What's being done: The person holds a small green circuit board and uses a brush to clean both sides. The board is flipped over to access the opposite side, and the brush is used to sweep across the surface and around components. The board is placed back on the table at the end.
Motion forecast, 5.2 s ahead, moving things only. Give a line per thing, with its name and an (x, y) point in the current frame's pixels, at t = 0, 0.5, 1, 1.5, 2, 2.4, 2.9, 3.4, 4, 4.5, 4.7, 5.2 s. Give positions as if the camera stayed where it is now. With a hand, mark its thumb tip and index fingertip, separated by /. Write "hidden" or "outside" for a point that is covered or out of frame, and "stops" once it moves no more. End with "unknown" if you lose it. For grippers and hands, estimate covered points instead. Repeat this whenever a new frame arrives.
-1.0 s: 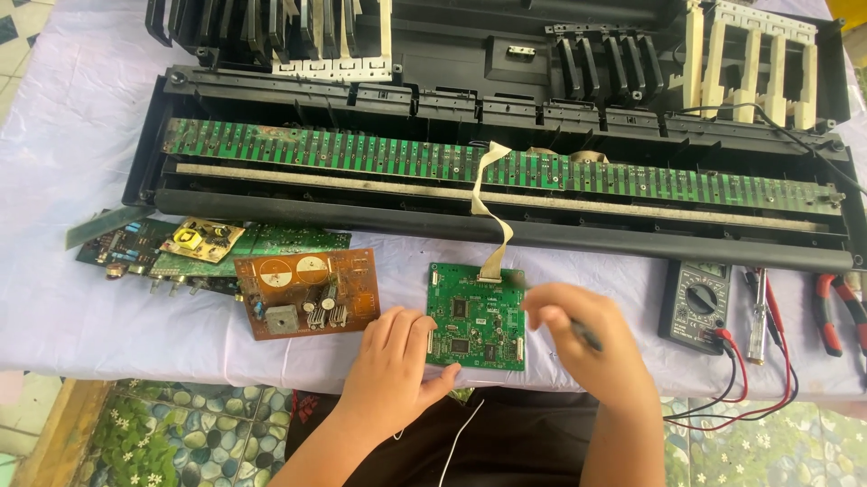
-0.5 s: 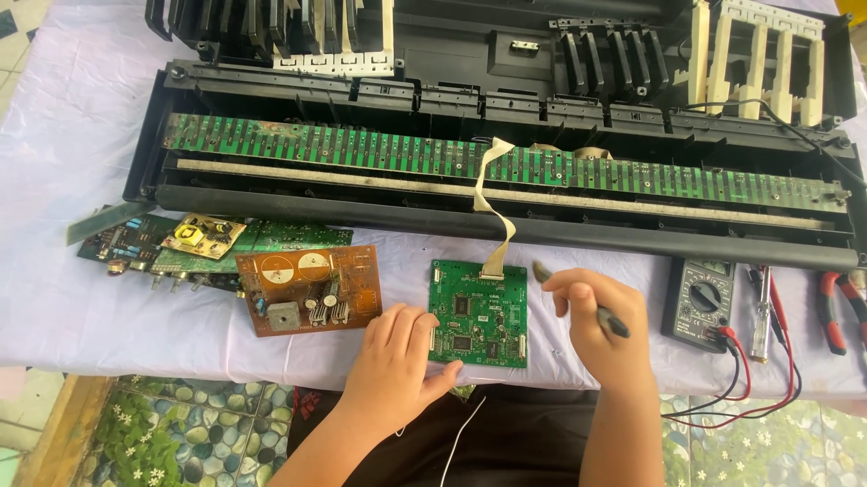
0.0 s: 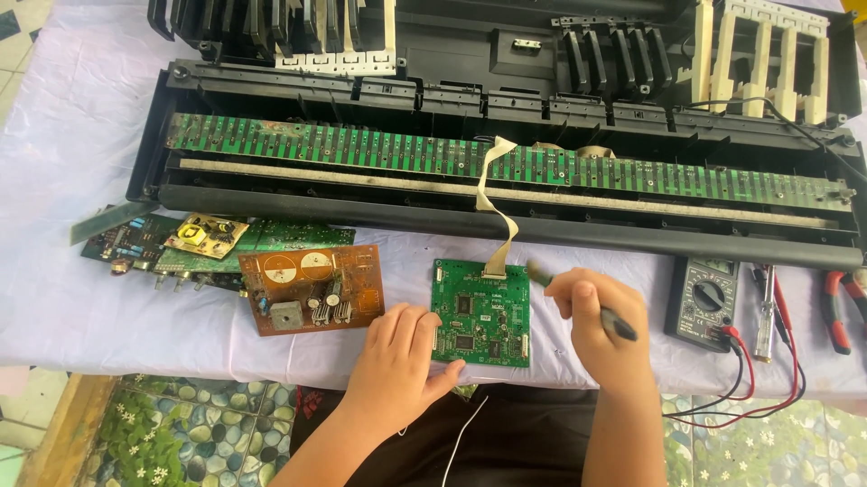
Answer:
small dark-handled brush: (583, 300) (540, 308) (491, 296) (498, 333) (488, 341) (499, 292) (477, 356) (564, 353) (514, 314) (563, 330) (588, 386) (597, 412)
left hand: (461, 361)/(434, 324) (462, 359)/(435, 323) (463, 362)/(436, 325) (463, 359)/(429, 324) (461, 360)/(431, 309) (464, 358)/(424, 311) (452, 356)/(423, 301) (463, 356)/(438, 308) (463, 353)/(437, 318) (464, 354)/(436, 321) (466, 353)/(437, 320) (446, 377)/(435, 346)
right hand: (573, 286)/(543, 311) (527, 302)/(510, 307) (483, 307)/(464, 310) (487, 332)/(476, 353) (482, 340)/(468, 354) (484, 291)/(467, 311) (456, 346)/(463, 380) (549, 330)/(539, 364) (511, 309)/(490, 316) (562, 328)/(549, 359) (588, 388)/(580, 415) (573, 410)/(570, 396)

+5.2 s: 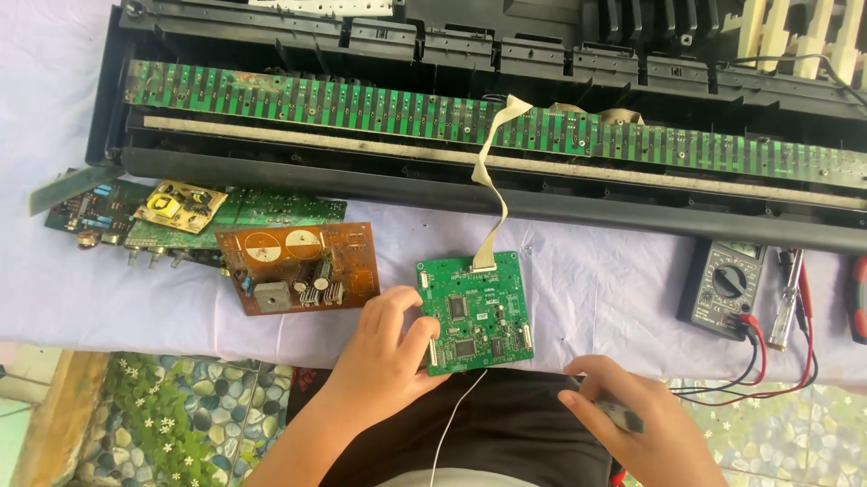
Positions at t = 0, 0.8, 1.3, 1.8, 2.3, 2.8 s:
small square green circuit board: (475, 313) (492, 266) (501, 260) (494, 253) (499, 314) (501, 305)
small dark-handled brush: (596, 403) (555, 333) (568, 354) (613, 378) (851, 340) (847, 320)
left hand: (440, 362)/(427, 335) (436, 283)/(456, 261) (434, 280)/(459, 256) (433, 291)/(459, 264) (463, 352)/(495, 338) (483, 357)/(505, 336)
right hand: (571, 400)/(569, 385) (555, 382)/(517, 356) (573, 360)/(539, 349) (604, 383)/(571, 369) (840, 370)/(806, 330) (847, 348)/(836, 333)

